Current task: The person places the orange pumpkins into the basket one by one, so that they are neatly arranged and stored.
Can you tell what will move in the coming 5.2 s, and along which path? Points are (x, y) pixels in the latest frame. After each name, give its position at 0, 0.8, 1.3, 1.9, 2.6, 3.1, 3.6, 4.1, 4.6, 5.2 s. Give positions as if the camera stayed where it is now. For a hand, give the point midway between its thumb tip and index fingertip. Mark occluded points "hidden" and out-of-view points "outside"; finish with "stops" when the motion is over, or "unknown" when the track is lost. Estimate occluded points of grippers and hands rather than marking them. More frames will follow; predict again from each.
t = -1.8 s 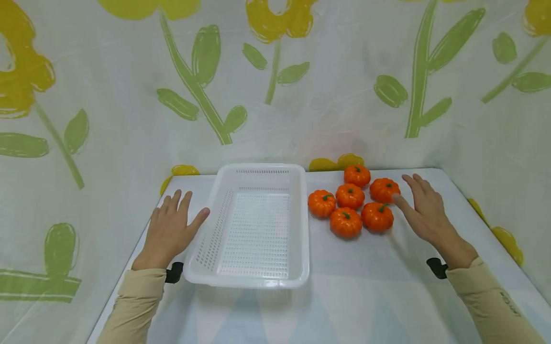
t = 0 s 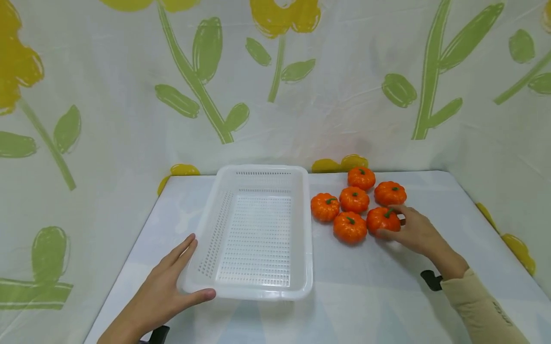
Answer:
small orange pumpkin: (382, 222) (341, 179) (278, 173) (237, 189) (240, 203) stops
right hand: (383, 221) (342, 178) (276, 171) (234, 188) (239, 204) (240, 200) (232, 189) (271, 167) (331, 155) (383, 168)

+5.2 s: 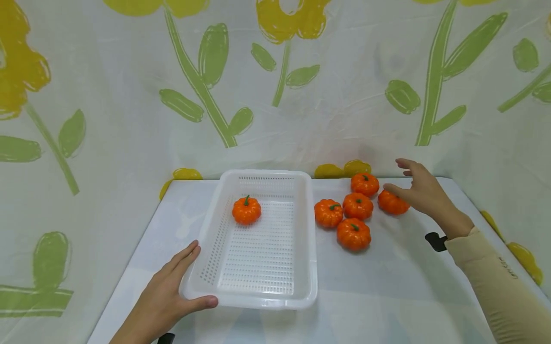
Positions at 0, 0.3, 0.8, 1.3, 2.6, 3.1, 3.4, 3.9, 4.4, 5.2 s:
small orange pumpkin: (393, 202) (393, 202) (393, 202) (394, 202) (388, 188) (355, 177) (331, 181) (300, 185) (287, 198) (281, 209)
right hand: (388, 173) (402, 185) (399, 194) (393, 197) (387, 183) (354, 174) (329, 179) (298, 184) (283, 197) (276, 207)

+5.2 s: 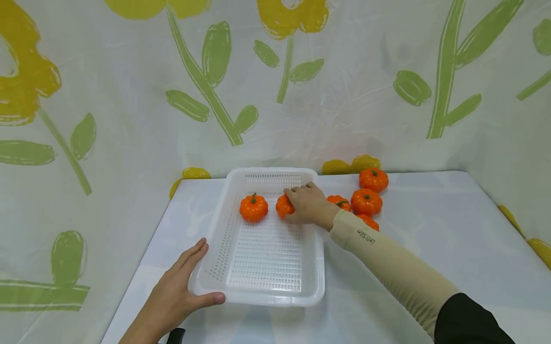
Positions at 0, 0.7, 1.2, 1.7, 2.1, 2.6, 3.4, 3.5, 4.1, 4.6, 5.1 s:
right hand: (283, 204) (279, 204) (280, 196) (292, 190) (318, 191) (346, 207) (362, 228) stops

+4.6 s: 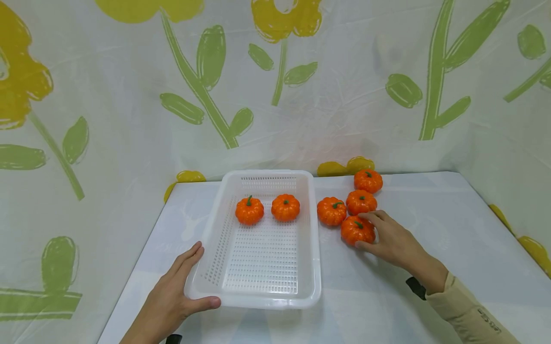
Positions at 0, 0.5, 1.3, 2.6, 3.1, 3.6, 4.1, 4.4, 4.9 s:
small orange pumpkin: (357, 231) (358, 230) (351, 216) (299, 197) (271, 195) (246, 195) (237, 209) (237, 215) (233, 222)
right hand: (357, 232) (359, 230) (352, 216) (301, 198) (272, 195) (247, 194) (235, 207) (235, 213) (231, 220)

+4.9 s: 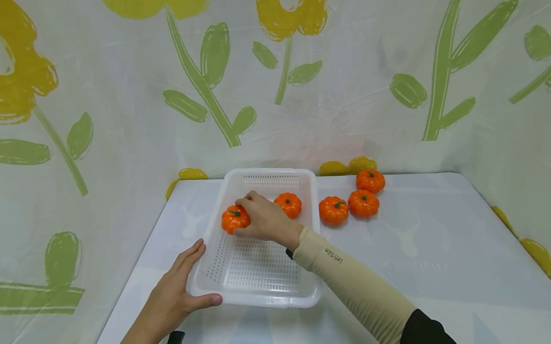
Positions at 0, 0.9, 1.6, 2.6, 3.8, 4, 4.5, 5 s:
small orange pumpkin: (236, 220) (241, 228) (242, 231) stops
right hand: (233, 218) (238, 228) (238, 229) (250, 210) (318, 193) (320, 196) (327, 202) (328, 207)

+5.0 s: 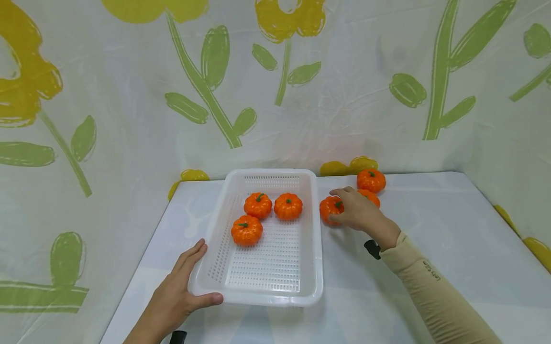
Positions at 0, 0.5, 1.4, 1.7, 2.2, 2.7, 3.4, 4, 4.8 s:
small orange pumpkin: (332, 210) (332, 212) (331, 215) (332, 213) (334, 205) (334, 198) (337, 191) (327, 184) (304, 197)
right hand: (329, 207) (330, 210) (329, 214) (329, 212) (333, 204) (334, 197) (337, 189) (327, 185) (302, 197)

